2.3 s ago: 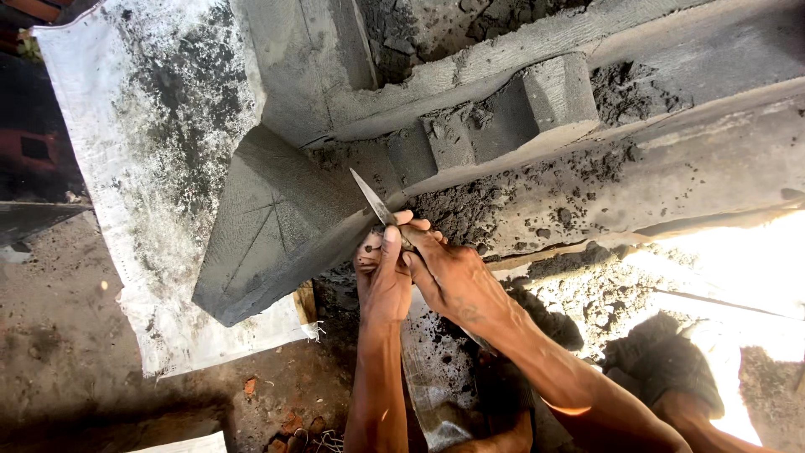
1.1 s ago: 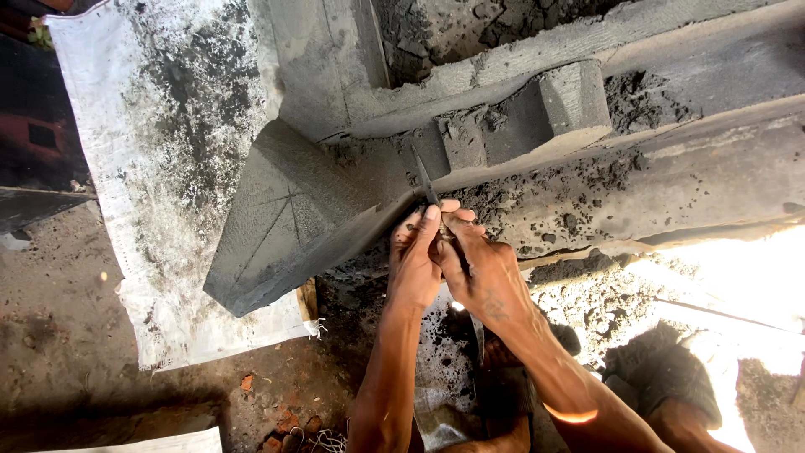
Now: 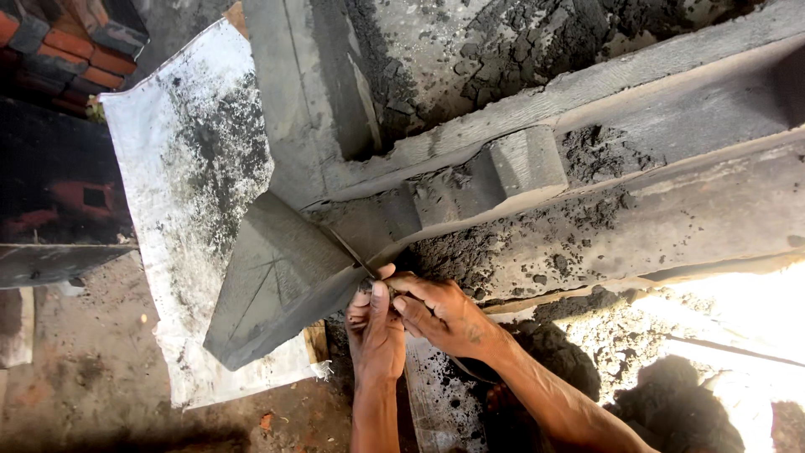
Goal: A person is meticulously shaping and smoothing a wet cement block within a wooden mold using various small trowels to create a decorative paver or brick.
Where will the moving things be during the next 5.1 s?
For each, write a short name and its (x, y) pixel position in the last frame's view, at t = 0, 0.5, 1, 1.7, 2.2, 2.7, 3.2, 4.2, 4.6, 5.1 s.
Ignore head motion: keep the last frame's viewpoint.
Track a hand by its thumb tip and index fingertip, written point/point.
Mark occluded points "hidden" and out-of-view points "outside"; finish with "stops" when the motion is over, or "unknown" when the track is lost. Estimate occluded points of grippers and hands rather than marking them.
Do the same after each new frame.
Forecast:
double-ended metal sculpting knife: (405, 302) (406, 299) (402, 291) (405, 284) (406, 284) (407, 287) (444, 315) (420, 292) (489, 362) (473, 174)
left hand: (378, 289)/(389, 270) (369, 288)/(380, 272) (371, 280)/(384, 263) (378, 269)/(390, 259) (389, 261)/(399, 253) (391, 262)/(403, 265) (413, 279)/(436, 271) (403, 258)/(415, 250) (438, 306)/(439, 319) (437, 315)/(457, 313)
right hand: (395, 303)/(376, 287) (399, 290)/(380, 271) (385, 282)/(372, 264) (384, 278)/(380, 257) (386, 273)/(383, 251) (393, 276)/(392, 264) (437, 319)/(442, 293) (398, 278)/(395, 267) (527, 375)/(492, 349) (450, 178)/(448, 200)

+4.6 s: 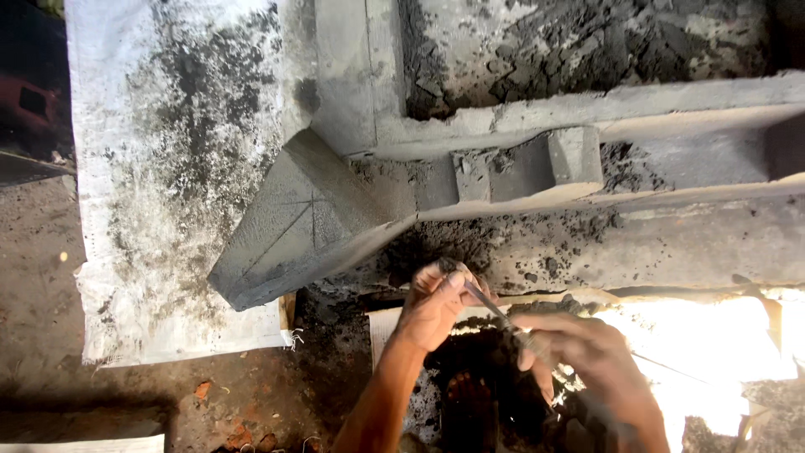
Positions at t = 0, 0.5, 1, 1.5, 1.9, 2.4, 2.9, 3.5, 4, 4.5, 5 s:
double-ended metal sculpting knife: (519, 332) (589, 138) (471, 90) (488, 95) (523, 84) (528, 90) (472, 93) (464, 97) (456, 99) (473, 104) (475, 108)
left hand: (463, 277)/(465, 289) (459, 287)/(474, 288) (499, 338)/(508, 333) (502, 336)/(509, 333) (500, 338)/(511, 334) (501, 343)/(510, 339) (505, 346)/(513, 347) (515, 411)/(533, 414) (499, 396)/(529, 405) stops
right hand: (565, 345)/(517, 323) (567, 137)/(549, 161) (439, 101)/(439, 112) (462, 98)/(461, 107) (494, 83)/(477, 111) (503, 93)/(490, 117) (446, 91)/(445, 121) (437, 95)/(439, 118) (429, 98)/(432, 119) (444, 102)/(448, 126) (450, 108)/(473, 144)

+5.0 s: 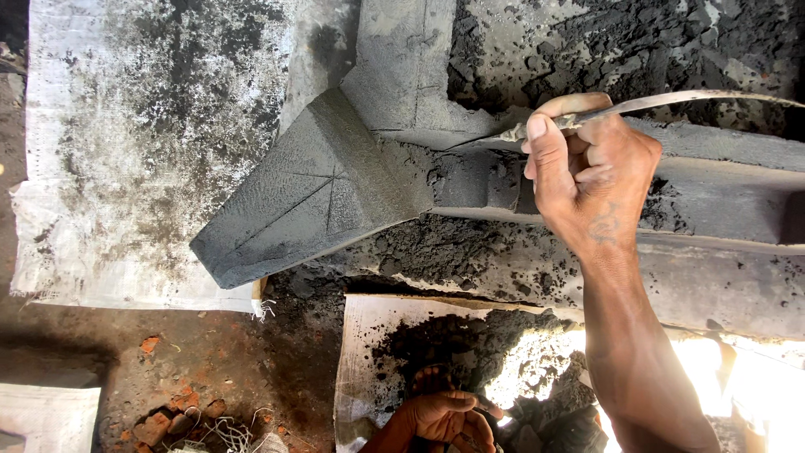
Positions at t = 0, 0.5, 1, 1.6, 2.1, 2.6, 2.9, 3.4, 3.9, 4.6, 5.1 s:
double-ended metal sculpting knife: (567, 121) (583, 120) (601, 116) (627, 114) (555, 285) (509, 394) (524, 378) (454, 286) (456, 284) (472, 278) (463, 286)
left hand: (471, 402)/(502, 417) (471, 400)/(504, 416) (473, 400)/(504, 416) (471, 397)/(503, 415) (474, 395)/(490, 391) (482, 334)/(490, 355) (426, 287)/(439, 285) (422, 258)/(433, 250) (415, 257)/(422, 247) (446, 257)/(465, 247) (434, 266)/(437, 243)
right hand: (539, 114)/(548, 161) (557, 113)/(569, 152) (575, 109)/(582, 145) (597, 106)/(594, 144) (593, 388)/(578, 369) (544, 404)/(507, 361) (510, 379)/(500, 347) (456, 283)/(436, 244) (473, 278)/(439, 241) (468, 282)/(456, 242) (461, 283)/(444, 247)

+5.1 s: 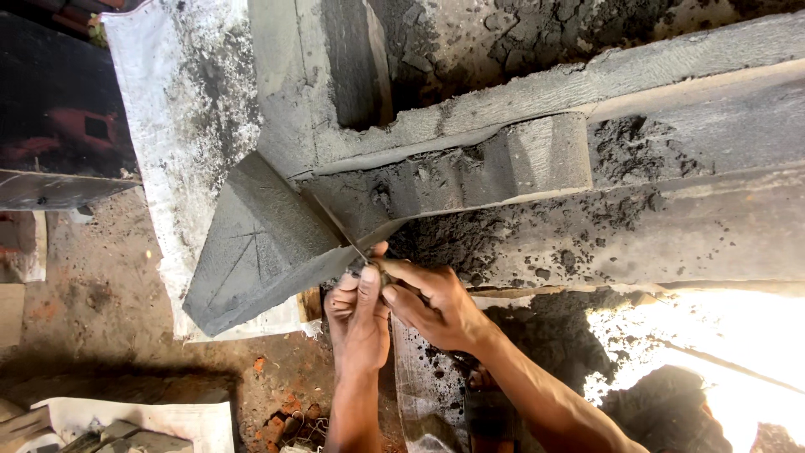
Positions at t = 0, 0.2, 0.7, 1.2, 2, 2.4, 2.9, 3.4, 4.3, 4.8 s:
double-ended metal sculpting knife: (402, 292) (396, 284) (397, 274) (443, 323) (398, 274) (444, 340) (402, 274) (423, 328) (403, 277) (438, 347)
left hand: (372, 279)/(375, 255) (361, 266)/(373, 251) (366, 256)/(382, 241) (379, 275)/(405, 256) (369, 244)/(388, 232) (383, 267)/(416, 271) (368, 248)/(393, 233) (403, 267)/(422, 268) (382, 241)/(398, 240) (407, 275)/(424, 286)
right hand: (388, 292)/(374, 260) (377, 284)/(365, 256) (390, 277)/(373, 240) (433, 322)/(422, 284) (386, 269)/(373, 239) (441, 348)/(433, 318) (400, 270)/(393, 241) (419, 338)/(411, 313) (396, 277)/(398, 244) (431, 350)/(426, 334)

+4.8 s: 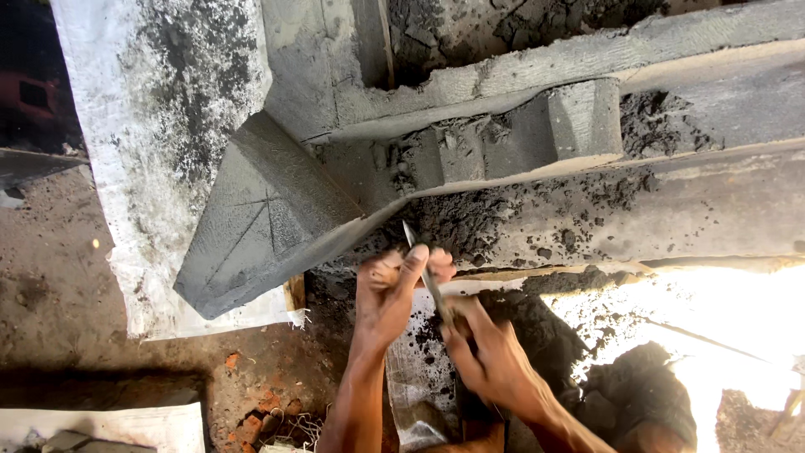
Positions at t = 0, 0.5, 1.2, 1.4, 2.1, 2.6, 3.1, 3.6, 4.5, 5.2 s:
double-ended metal sculpting knife: (453, 327) (413, 256) (456, 325) (444, 272) (428, 255) (442, 257) (430, 271) (432, 259) (417, 265) (499, 338)
left hand: (427, 252)/(442, 264) (394, 216)/(407, 230) (414, 242)/(447, 239) (435, 237)/(461, 229) (411, 215)/(436, 208) (428, 228)/(448, 226) (406, 218)/(431, 214) (414, 222)/(434, 217) (398, 231)/(421, 220) (451, 283)/(459, 289)
right hand: (447, 330)/(438, 315) (406, 259)/(400, 231) (452, 332)/(447, 307) (437, 280)/(443, 241) (422, 255)/(417, 225) (445, 262)/(440, 233) (427, 274)/(421, 247) (432, 264)/(429, 239) (409, 264)/(408, 236) (561, 369)/(514, 351)

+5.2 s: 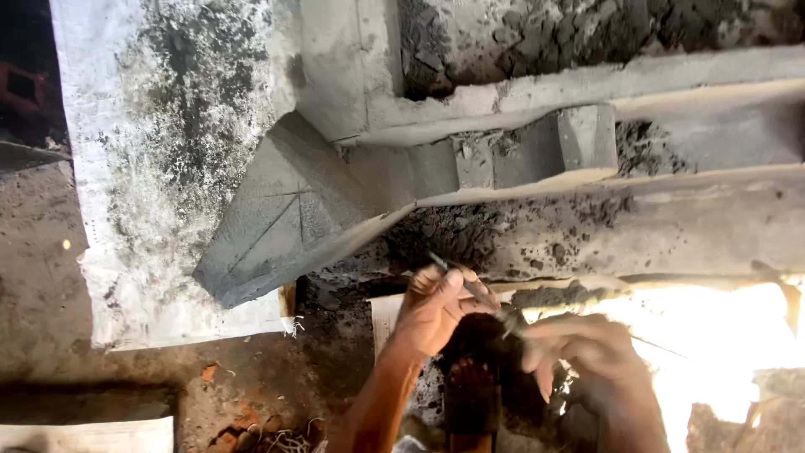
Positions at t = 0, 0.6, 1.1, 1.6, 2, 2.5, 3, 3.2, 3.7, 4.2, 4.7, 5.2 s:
double-ended metal sculpting knife: (513, 323) (546, 83) (482, 81) (482, 86) (479, 93) (472, 96) (492, 97) (476, 99) (485, 106) (489, 98) (479, 88) (490, 88)
left hand: (462, 277)/(472, 282) (476, 306)/(476, 322) (510, 389)/(520, 407) (505, 383)/(525, 399) stops
right hand: (573, 348)/(526, 336) (531, 88)/(508, 103) (452, 81)/(455, 120) (451, 86)/(454, 131) (450, 94)/(460, 127) (442, 97)/(457, 118) (468, 95)/(489, 133) (449, 98)/(458, 119) (466, 105)/(494, 135) (461, 98)/(473, 139) (450, 90)/(458, 122) (461, 89)/(471, 112)

